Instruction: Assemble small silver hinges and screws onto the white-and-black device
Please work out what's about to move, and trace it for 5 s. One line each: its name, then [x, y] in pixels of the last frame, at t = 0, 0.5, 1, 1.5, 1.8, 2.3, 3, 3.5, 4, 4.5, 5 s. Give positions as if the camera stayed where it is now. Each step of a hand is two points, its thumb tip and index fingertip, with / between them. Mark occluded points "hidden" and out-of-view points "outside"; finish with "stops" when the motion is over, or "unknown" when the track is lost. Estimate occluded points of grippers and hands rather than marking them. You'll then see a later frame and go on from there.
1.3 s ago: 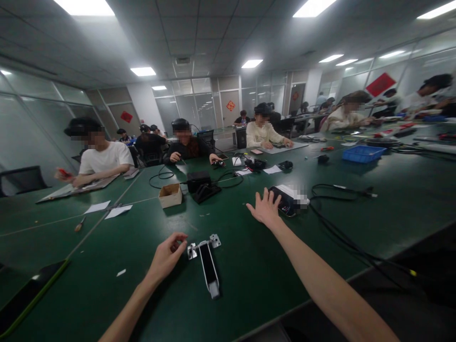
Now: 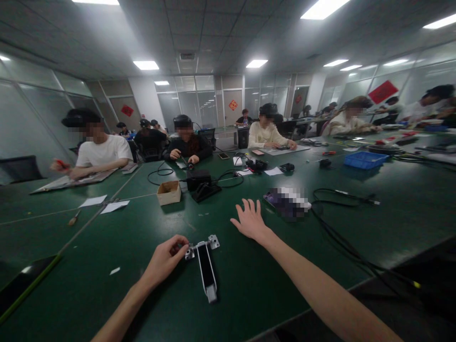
white-and-black device: [207, 271] [207, 271] [207, 271] [207, 272] [207, 272] [206, 271] [206, 271] [205, 272] [205, 273] [203, 274] [238, 217]
small silver hinge: [190, 253] [191, 252] [191, 255] [192, 254] [192, 255] [191, 256] [192, 254] [191, 254] [191, 254] [189, 255] [227, 208]
left hand: [190, 246]/[190, 247] [191, 251]/[192, 250] [191, 253]/[192, 253] [192, 254]/[191, 251] [191, 253]/[191, 249] [190, 248]/[192, 244] [187, 248]/[192, 245] [187, 246]/[191, 244] [184, 244]/[189, 244] [177, 243]/[182, 242] [179, 245]/[185, 244]
right hand: [232, 218]/[237, 205] [214, 242]/[212, 240] [214, 245]/[212, 244] [213, 245]/[212, 244] [214, 244]/[212, 244] [213, 244]/[213, 244] [214, 243]/[213, 244] [214, 240]/[213, 242] [213, 238]/[213, 240] [195, 267]/[198, 243] [234, 212]/[237, 208]

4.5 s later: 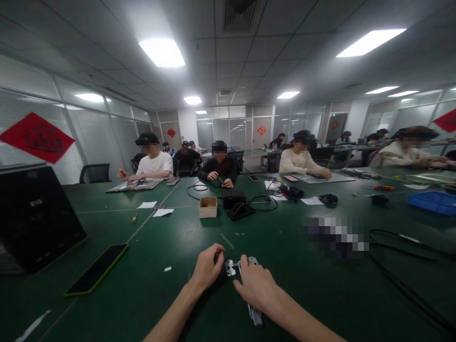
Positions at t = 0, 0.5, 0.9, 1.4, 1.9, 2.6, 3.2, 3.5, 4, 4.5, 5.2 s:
white-and-black device: [249, 291] [279, 242] [289, 226] hidden hidden hidden hidden hidden hidden hidden [285, 223]
small silver hinge: [231, 269] [264, 230] [276, 218] [275, 218] [276, 216] [276, 216] [276, 216] [276, 216] [276, 217] [275, 216] [271, 218]
left hand: [222, 253]/[226, 254] [224, 256]/[228, 257] [225, 255]/[229, 256] [226, 258]/[229, 260] [226, 259]/[229, 261] [227, 260]/[231, 263] stops
right hand: [239, 282]/[239, 259] [273, 235]/[277, 232] [283, 220]/[289, 219] [278, 216]/[276, 215] [279, 215]/[277, 213] [278, 215]/[277, 213] [278, 214]/[277, 214] [278, 215]/[277, 214] [279, 215]/[277, 215] [278, 216]/[277, 214] [275, 216]/[286, 214]

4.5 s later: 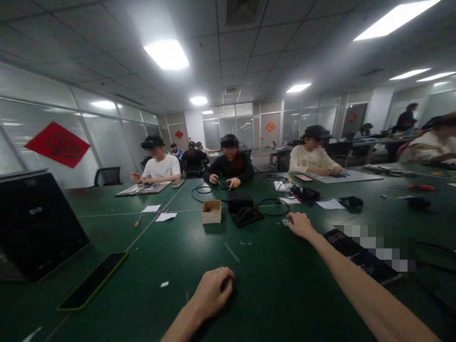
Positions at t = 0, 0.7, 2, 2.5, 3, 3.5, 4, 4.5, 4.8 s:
right hand: [290, 222]/[288, 219] [286, 221]/[299, 220] unknown

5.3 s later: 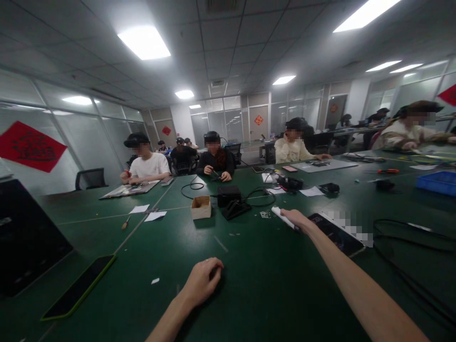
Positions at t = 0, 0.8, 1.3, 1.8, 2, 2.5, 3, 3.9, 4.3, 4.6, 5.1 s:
white-and-black device: [285, 219] [234, 286] stops
small silver hinge: [265, 215] [265, 215] [265, 215] [265, 215] [265, 215] [265, 215] [265, 215] [262, 216] [262, 224] [262, 232] [261, 249]
small silver hinge: hidden [276, 212] [276, 212] [276, 212] hidden hidden hidden hidden hidden hidden [263, 243]
right hand: [280, 213]/[282, 220] [226, 285]/[236, 279] [234, 260]/[231, 261] [251, 223]/[252, 222] [267, 218]/[277, 211] [270, 205]/[284, 202] [269, 207]/[275, 205] [256, 217]/[260, 209] [254, 219]/[254, 214] [253, 231]/[250, 224] [262, 242]/[261, 225]

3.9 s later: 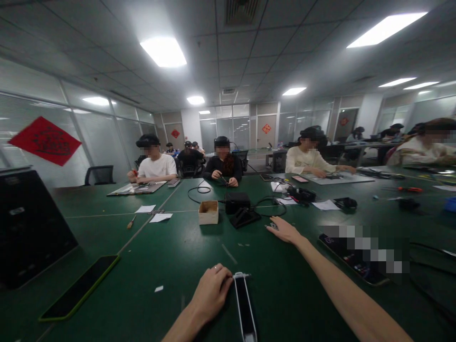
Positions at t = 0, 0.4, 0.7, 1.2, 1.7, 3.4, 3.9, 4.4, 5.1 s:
small silver hinge: [274, 226] [274, 236] [274, 244] [274, 263] stops
right hand: [266, 226]/[270, 218] [265, 229]/[263, 223] [264, 241]/[260, 233] [275, 255]/[272, 236] [277, 230]/[280, 222] unknown

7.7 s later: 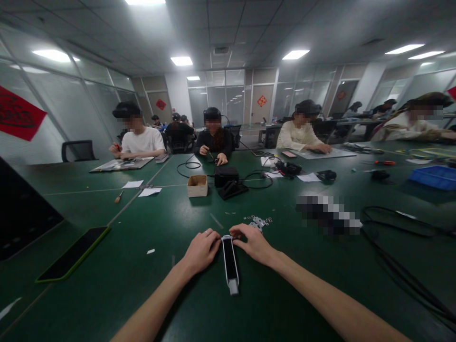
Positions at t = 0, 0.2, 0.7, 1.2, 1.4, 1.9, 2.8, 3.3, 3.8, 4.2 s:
left hand: [219, 240]/[221, 242] [219, 240]/[221, 242] [220, 240]/[220, 239] [218, 240]/[218, 237] [217, 237]/[217, 234] [215, 233]/[207, 254] [226, 244]/[230, 240] [227, 245]/[229, 242] [215, 242]/[217, 242] [216, 243]/[218, 243]
right hand: [233, 242]/[229, 234] [235, 241]/[230, 233] [271, 219]/[267, 219] [265, 219]/[267, 223] [264, 218]/[267, 222] [247, 229]/[245, 230] [229, 242]/[227, 241] [230, 242]/[227, 243] [238, 237]/[234, 235] [237, 238]/[235, 239]

